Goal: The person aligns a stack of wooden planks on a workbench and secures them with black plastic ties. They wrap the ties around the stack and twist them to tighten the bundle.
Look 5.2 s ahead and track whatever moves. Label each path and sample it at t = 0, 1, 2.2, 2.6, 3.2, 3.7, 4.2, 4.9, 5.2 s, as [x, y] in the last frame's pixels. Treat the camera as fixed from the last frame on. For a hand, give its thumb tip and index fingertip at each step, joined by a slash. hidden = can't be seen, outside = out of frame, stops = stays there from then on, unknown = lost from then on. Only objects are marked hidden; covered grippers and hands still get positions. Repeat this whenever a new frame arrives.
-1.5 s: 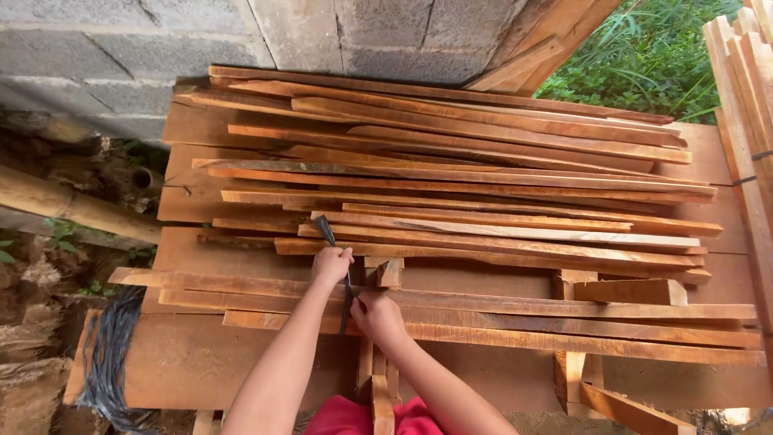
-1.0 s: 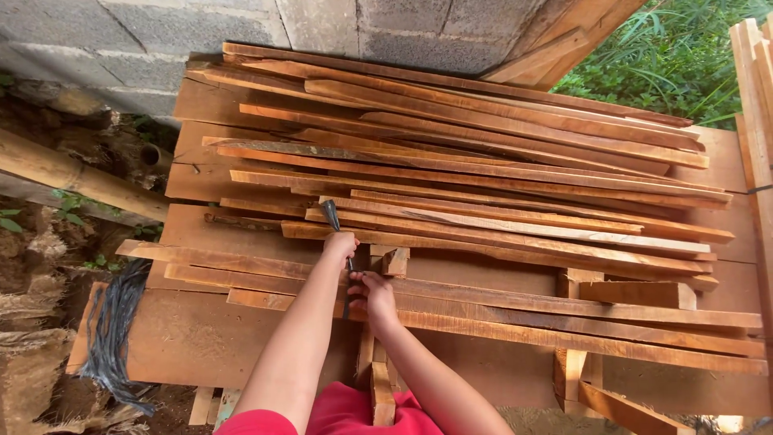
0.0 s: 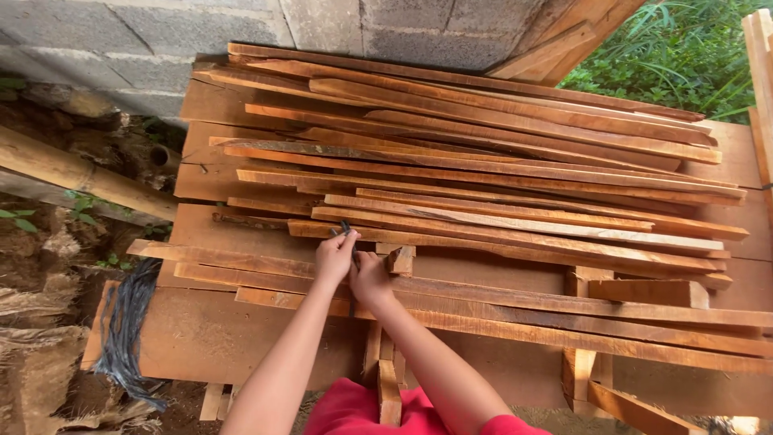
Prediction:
bundle of wooden planks: [453, 308] [436, 301] [436, 298] [449, 305] [460, 310] [448, 296] [422, 305] stops
left hand: [355, 235]/[361, 238] [360, 266]/[360, 265] [360, 268]/[358, 266] [362, 297]/[351, 271] [374, 313]/[353, 283] [361, 313]/[345, 281] [250, 325]/[245, 315] [102, 339]/[100, 334] [125, 325]/[126, 323]
right hand: [349, 261]/[352, 257] [363, 232]/[355, 240] [358, 240]/[350, 252] [374, 317]/[376, 288] [382, 326]/[381, 291] [382, 320]/[378, 286] [291, 293]/[315, 287] [138, 332]/[132, 326] [133, 320]/[139, 315]

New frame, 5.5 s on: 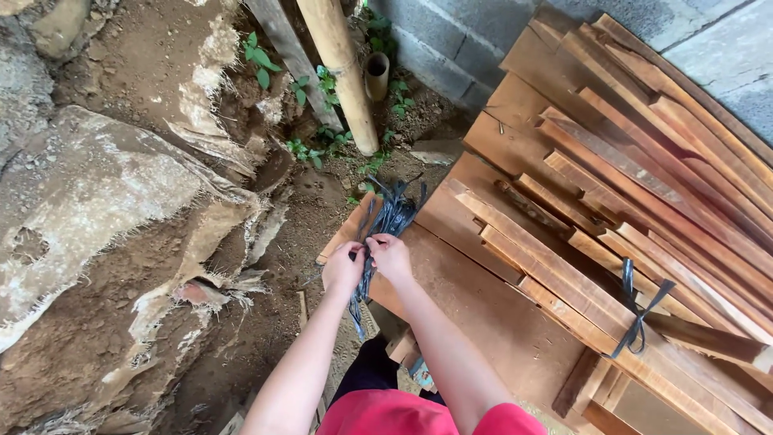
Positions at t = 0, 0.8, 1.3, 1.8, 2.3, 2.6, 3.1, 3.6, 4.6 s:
bundle of wooden planks: [696, 395] [696, 395] [696, 395] [696, 395] [696, 395] [696, 395] [674, 389] [656, 391] [640, 388]
black plastic tie: hidden [367, 247] [383, 256] [549, 319] [726, 410] outside outside outside [716, 429]
left hand: [364, 252]/[364, 251] [369, 257]/[363, 252] [367, 253]/[361, 250] [404, 256]/[396, 247] [698, 375]/[697, 360] [713, 424]/[696, 397] outside/[721, 385] [658, 429]/[704, 388] [650, 427]/[694, 383]
right hand: [369, 242]/[373, 240] [374, 240]/[376, 238] [415, 231]/[406, 236] [537, 273]/[526, 280] [710, 395]/[694, 404] outside outside outside/[760, 429] outside/[756, 425]

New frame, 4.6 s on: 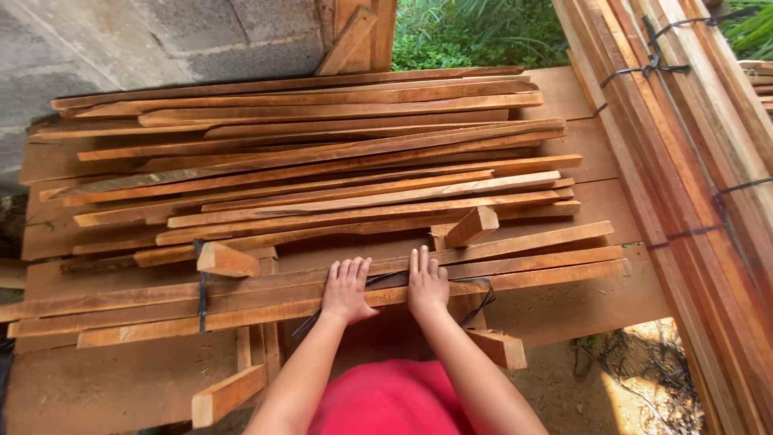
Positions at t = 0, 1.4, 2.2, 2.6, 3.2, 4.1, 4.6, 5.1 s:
bundle of wooden planks: [332, 295] [335, 307] [336, 311] [332, 309] [329, 298] stops
black plastic tie: [405, 278] [394, 338] [391, 285] [390, 260] [387, 246] [402, 256] [395, 249] [392, 248]
left hand: [374, 315]/[367, 258] [401, 268]/[379, 277] [398, 269]/[383, 278] [399, 274]/[394, 270] [396, 250]/[391, 257] [387, 260]/[396, 259] [390, 257]/[397, 272] [383, 237]/[391, 231]
right hand: [409, 297]/[418, 252] [402, 317]/[402, 320] [401, 319]/[393, 322] [402, 320]/[394, 328] [403, 328]/[401, 340] [401, 193]/[394, 203] [413, 218]/[407, 218] [392, 261]/[395, 259]

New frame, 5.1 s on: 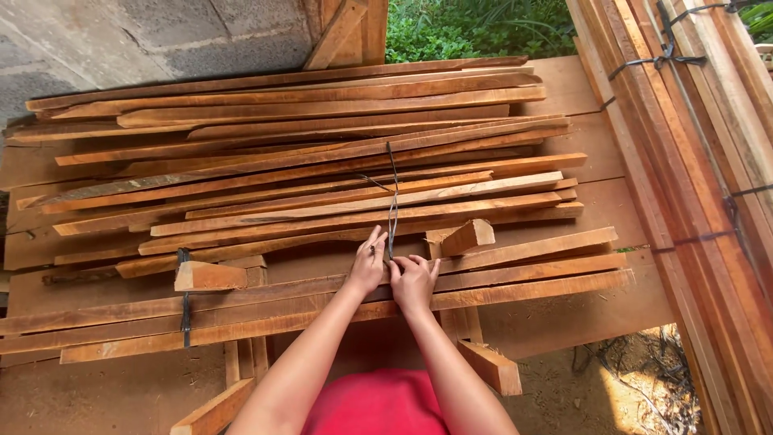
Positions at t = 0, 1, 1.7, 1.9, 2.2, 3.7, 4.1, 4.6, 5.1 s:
black plastic tie: [390, 251] [389, 245] [388, 253] [386, 253] [386, 255] [388, 261] [386, 271] stops
left hand: [380, 241]/[388, 234] [396, 245]/[394, 261] [392, 259]/[394, 255] [393, 258]/[393, 254] [394, 259]/[395, 254] [381, 244]/[388, 254] [379, 245]/[386, 256] [388, 257]/[399, 268] [389, 258]/[391, 260]
right hand: [391, 264]/[394, 262] [395, 258]/[391, 262] [391, 255]/[402, 254] [394, 267]/[393, 253] [405, 268]/[397, 263] [394, 277]/[392, 285] [389, 303]/[388, 300] stops

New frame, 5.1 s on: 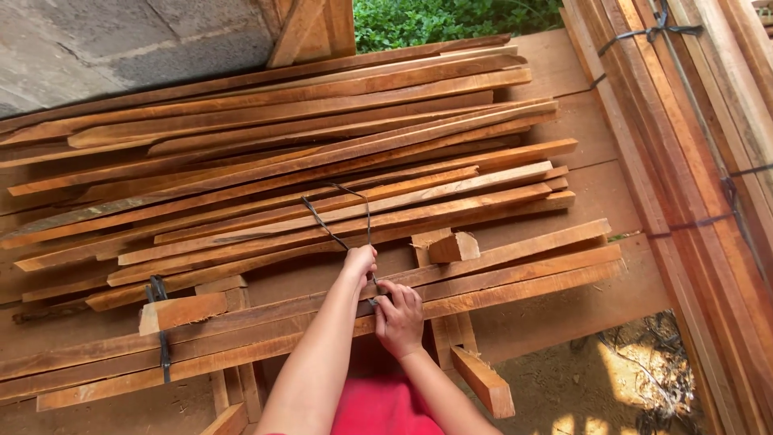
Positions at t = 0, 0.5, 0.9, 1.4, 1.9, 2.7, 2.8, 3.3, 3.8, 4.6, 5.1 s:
black plastic tie: [372, 273] [370, 267] [369, 275] [370, 279] [376, 276] [373, 271] [373, 271] [375, 272] [378, 252] [372, 265] [356, 252]
left hand: [375, 254]/[377, 255] [370, 251]/[376, 257] [368, 255]/[375, 260] [367, 249]/[377, 260] [377, 276]/[379, 285] [374, 255]/[382, 267] [375, 252]/[383, 262] [376, 251]/[381, 258] [377, 258]/[379, 260] [369, 246]/[378, 255] [355, 239]/[354, 250]
right hand: [376, 304]/[376, 302] [376, 281]/[375, 290] [372, 308]/[369, 302] [374, 294]/[372, 307] [376, 295]/[375, 304] [371, 293]/[373, 305] [371, 294]/[373, 307] [368, 300]/[369, 305] [376, 252]/[372, 268] [376, 280]/[368, 292] [361, 257]/[363, 263]

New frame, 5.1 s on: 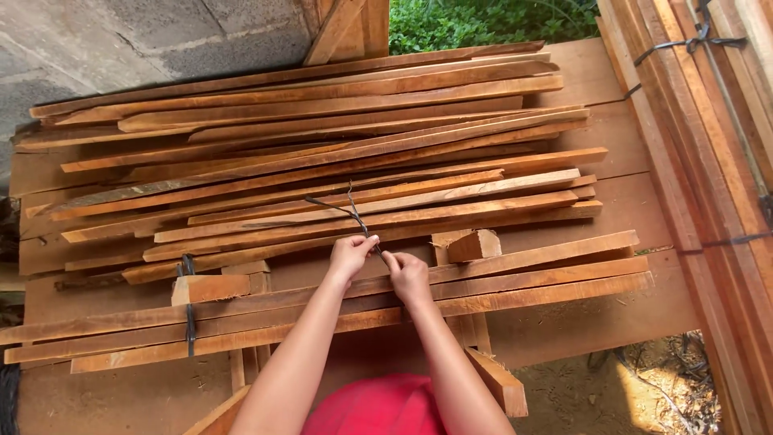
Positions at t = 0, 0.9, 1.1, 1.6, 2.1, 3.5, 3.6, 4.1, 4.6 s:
black plastic tie: [379, 250] [398, 267] [394, 263] [397, 264] stops
left hand: [378, 238]/[377, 249] [390, 277]/[393, 271] [392, 273]/[393, 270] [391, 271]/[394, 267] [396, 272]/[396, 269] [398, 270]/[397, 268] [398, 269]/[397, 267] [398, 269]/[398, 267] [393, 261]/[393, 263]
right hand: [384, 255]/[386, 261] [397, 263]/[396, 267] [393, 264]/[397, 259] [396, 275]/[392, 268] [402, 275]/[399, 272] [403, 278]/[403, 278] [403, 277]/[402, 274] [385, 285]/[399, 265] [400, 275]/[407, 278]

